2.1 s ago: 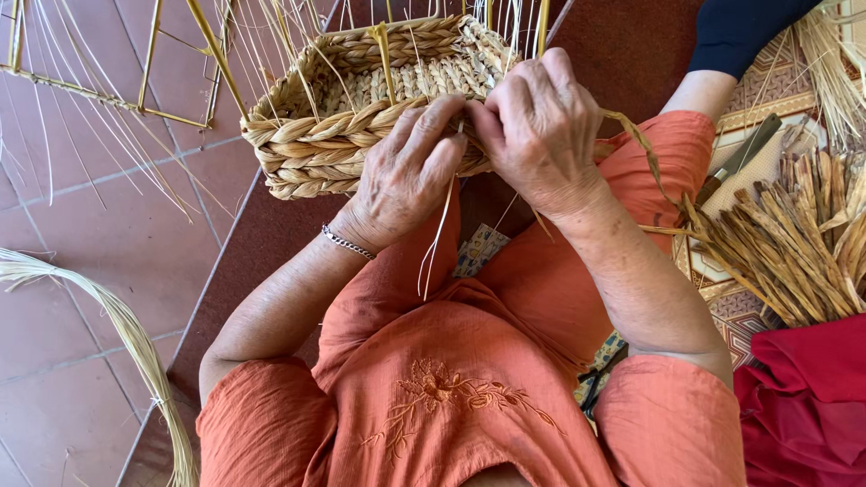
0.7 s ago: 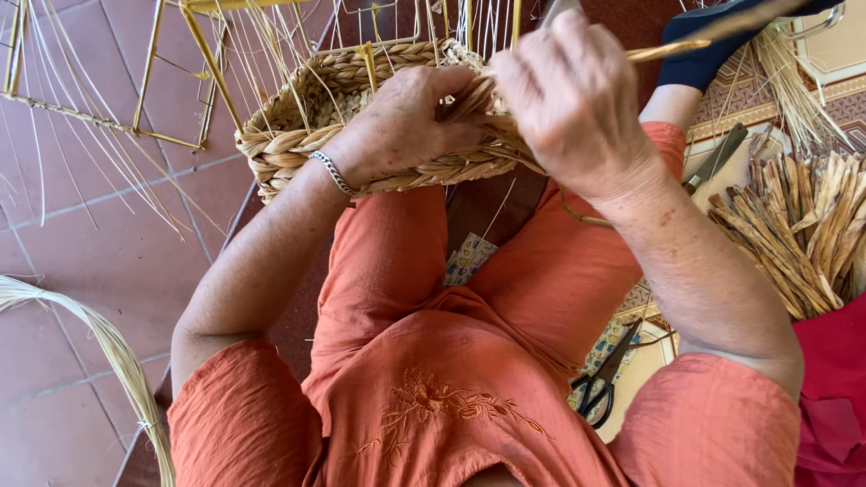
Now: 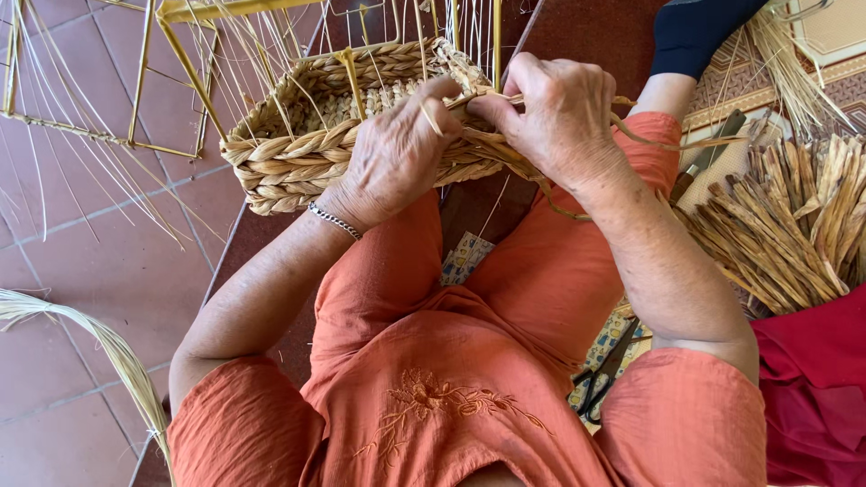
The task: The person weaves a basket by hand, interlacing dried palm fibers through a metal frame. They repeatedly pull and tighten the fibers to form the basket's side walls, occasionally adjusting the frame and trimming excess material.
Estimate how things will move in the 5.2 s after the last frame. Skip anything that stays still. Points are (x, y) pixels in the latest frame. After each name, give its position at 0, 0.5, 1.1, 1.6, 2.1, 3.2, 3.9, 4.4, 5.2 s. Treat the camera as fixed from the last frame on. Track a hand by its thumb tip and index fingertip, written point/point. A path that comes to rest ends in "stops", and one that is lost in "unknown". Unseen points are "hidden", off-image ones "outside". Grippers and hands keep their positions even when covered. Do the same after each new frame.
bunch of dried weaving strands: (521, 142) (510, 126) (537, 144) (528, 178) (481, 35) (540, 70) (516, 103) (535, 109) (631, 109)
left hand: (446, 119)/(441, 117) (448, 93)/(428, 24) (459, 128)/(469, 105) (477, 136)/(478, 113) (451, 84)/(435, 62) (468, 95)/(448, 99) (476, 98)/(444, 108) (453, 53)/(434, 103) (506, 129)/(506, 74)
right hand: (475, 108)/(519, 102) (507, 168)/(540, 134) (578, 183)/(589, 160) (549, 213)/(561, 198) (520, 32)/(522, 29) (488, 84)/(483, 66) (528, 61)/(511, 79) (606, 82)/(583, 90) (587, 127)/(567, 104)

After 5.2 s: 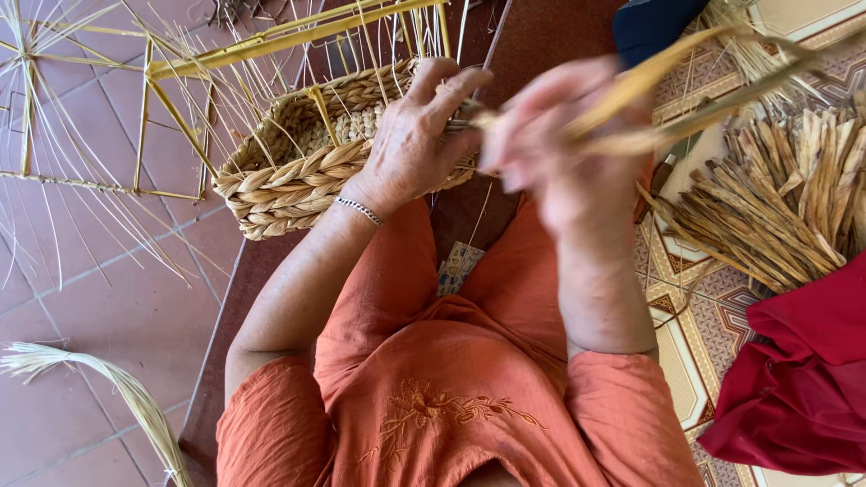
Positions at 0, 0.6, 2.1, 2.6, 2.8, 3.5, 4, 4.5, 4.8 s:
woven basket on yellow metal frame: (338, 142) (343, 148) (351, 141) (354, 143) (354, 147) (347, 145) (348, 147) (338, 150) (366, 137)
bunch of dried weaving strands: (595, 115) (386, 206) (407, 249) (441, 211) (426, 239) (434, 228) (436, 226) (430, 230) (431, 231)
left hand: (481, 137)/(476, 85) (451, 167)/(452, 163) (437, 217)/(466, 165) (392, 282)/(420, 251) (325, 315)/(335, 319) (472, 110)/(439, 102) (446, 135)/(435, 131) (392, 136)/(385, 131) (268, 147)/(261, 139)
right hand: (546, 141)/(528, 119) (472, 145)/(484, 113) (459, 94)/(453, 92) (461, 93)/(459, 94) (463, 98)/(461, 84) (463, 93)/(461, 81) (457, 93)/(459, 93) (451, 93)/(459, 90) (457, 90)/(469, 73)

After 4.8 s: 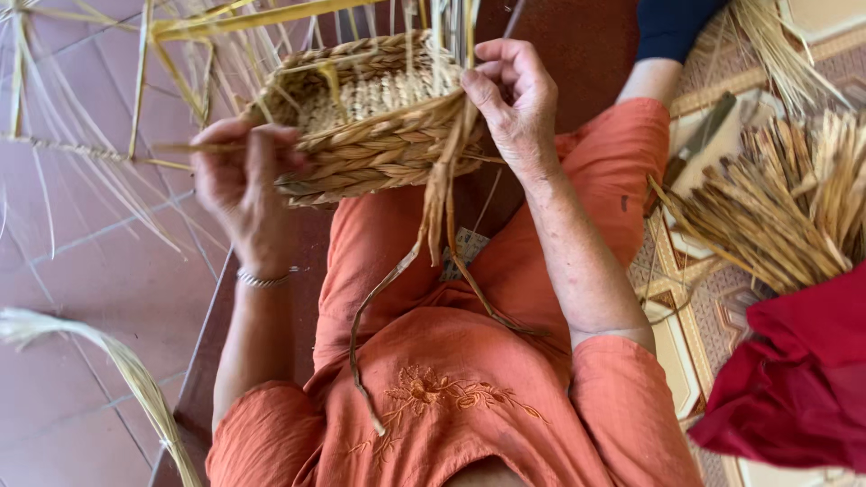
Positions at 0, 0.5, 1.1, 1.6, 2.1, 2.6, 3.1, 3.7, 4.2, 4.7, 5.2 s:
woven basket on yellow metal frame: (365, 115) (331, 105) (360, 109) (360, 109) (360, 109) (360, 109) (343, 117) (344, 114) (335, 116) (335, 113) (344, 112)
bunch of dried weaving strands: (433, 223) (436, 204) (436, 204) (436, 204) (436, 204) (436, 204) (438, 220) (433, 228) (383, 205) (333, 69) (339, 117)
single dried palm fiber strip: hidden (669, 176) (552, 142) (306, 150) (316, 282) (125, 275) (298, 181) (305, 184) (266, 215) hidden hidden
left hand: (257, 133)/(248, 126) (216, 115)/(218, 126) (365, 175)/(343, 135) (124, 158)/(154, 157) (280, 306)/(264, 225) (193, 208)/(184, 209) (441, 101)/(445, 89) (427, 198)/(467, 168) (370, 110)/(398, 115) (408, 80)/(410, 81) (419, 147)/(422, 142)
right hand: (464, 71)/(477, 51) (687, 171)/(689, 164) (562, 166)/(581, 156) (490, 156)/(503, 148) (364, 299)/(367, 308) (499, 84)/(490, 70) (478, 78)/(484, 42) (445, 68)/(437, 70) (465, 97)/(438, 78) (445, 91)/(441, 83) (429, 84)/(424, 74)

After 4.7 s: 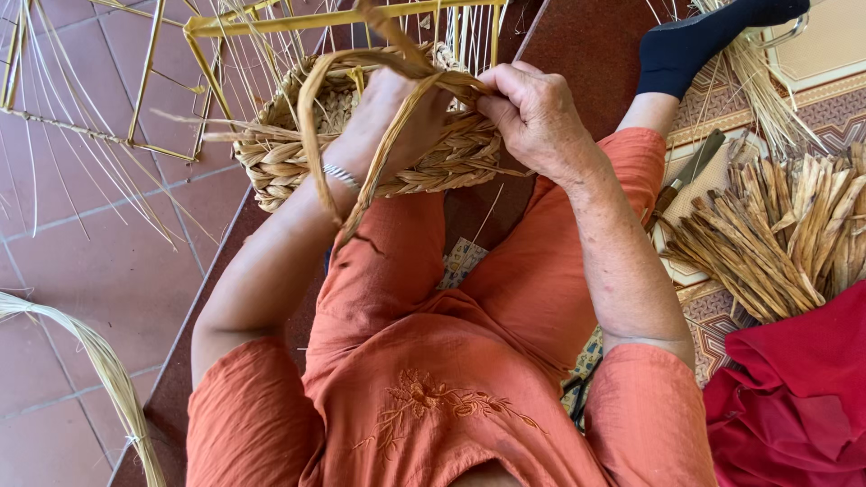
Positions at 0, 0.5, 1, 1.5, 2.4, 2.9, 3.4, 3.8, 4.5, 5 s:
woven basket on yellow metal frame: (359, 119) (368, 119) (372, 117) (370, 106) (378, 104) (392, 107) (375, 113) (376, 114) (386, 108) (385, 107)
bunch of dried weaving strands: (372, 74) (373, 118) (427, 150) (431, 146) (425, 127) (396, 71) (408, 30) (367, 80) (398, 132) (369, 118)
left hand: (445, 89)/(446, 91) (455, 149)/(458, 145) (416, 140)/(409, 108) (408, 159)/(389, 170) (417, 163)/(412, 155) (305, 108)/(359, 76) (448, 68)/(453, 50) (413, 142)/(437, 144) (342, 132)/(357, 110) (387, 150)/(392, 137)
right hand: (481, 102)/(479, 95) (469, 94)/(466, 84) (456, 119)/(473, 114) (461, 79)/(480, 98) (484, 126)/(458, 97) (458, 103)/(470, 96) (462, 100)/(465, 95) (450, 96)/(457, 93) (453, 78)/(462, 53) (447, 126)/(434, 103)

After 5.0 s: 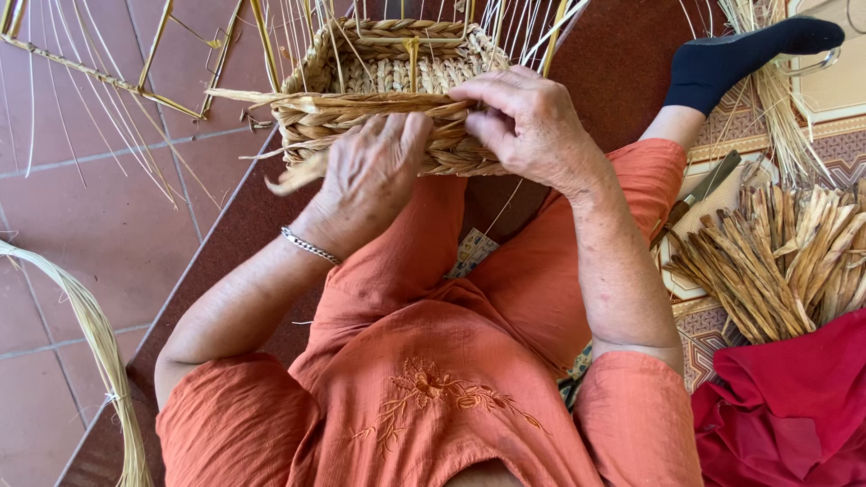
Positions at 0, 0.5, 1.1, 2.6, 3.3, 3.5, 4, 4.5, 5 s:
bunch of dried weaving strands: (386, 106) (378, 84) (365, 90) (370, 128) (389, 132) (383, 111) (410, 57) (407, 56) (449, 79)
left hand: (404, 141)/(410, 128) (420, 120)/(414, 110) (447, 144)/(443, 149) (361, 175)/(358, 153) (366, 134)/(372, 118) (352, 97)/(360, 81) (394, 95)/(398, 96) (411, 90)/(418, 88) (398, 102)/(405, 72)
right hand: (470, 121)/(459, 96) (461, 101)/(464, 89) (452, 96)/(451, 86) (452, 82)/(466, 71) (429, 123)/(422, 99) (417, 123)/(420, 105) (433, 82)/(444, 66) (428, 105)/(429, 101) (424, 112)/(428, 111)

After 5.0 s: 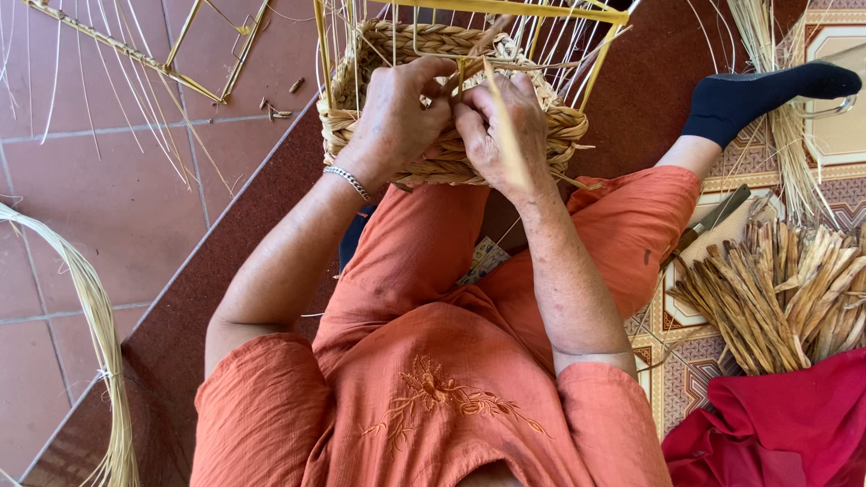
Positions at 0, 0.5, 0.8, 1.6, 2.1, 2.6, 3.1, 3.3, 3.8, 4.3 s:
bunch of dried weaving strands: (490, 81) (458, 73) (448, 79) (440, 95) (446, 141) (387, 145) (371, 134) (372, 153) (400, 133) (406, 76)
left hand: (437, 98)/(447, 70) (443, 93)/(443, 65) (442, 98)/(431, 101) (439, 121)/(445, 106) (461, 182)/(463, 173) (339, 129)/(362, 153) (309, 120)/(315, 107) (300, 138)/(230, 117) (407, 162)/(405, 148) (432, 137)/(427, 132)
right hand: (461, 111)/(465, 110) (470, 105)/(480, 69) (478, 100)/(476, 83) (448, 112)/(459, 97) (447, 93)/(462, 82) (445, 102)/(460, 86) (444, 92)/(463, 77) (445, 88)/(462, 91) (468, 140)/(440, 109) (456, 113)/(461, 101)

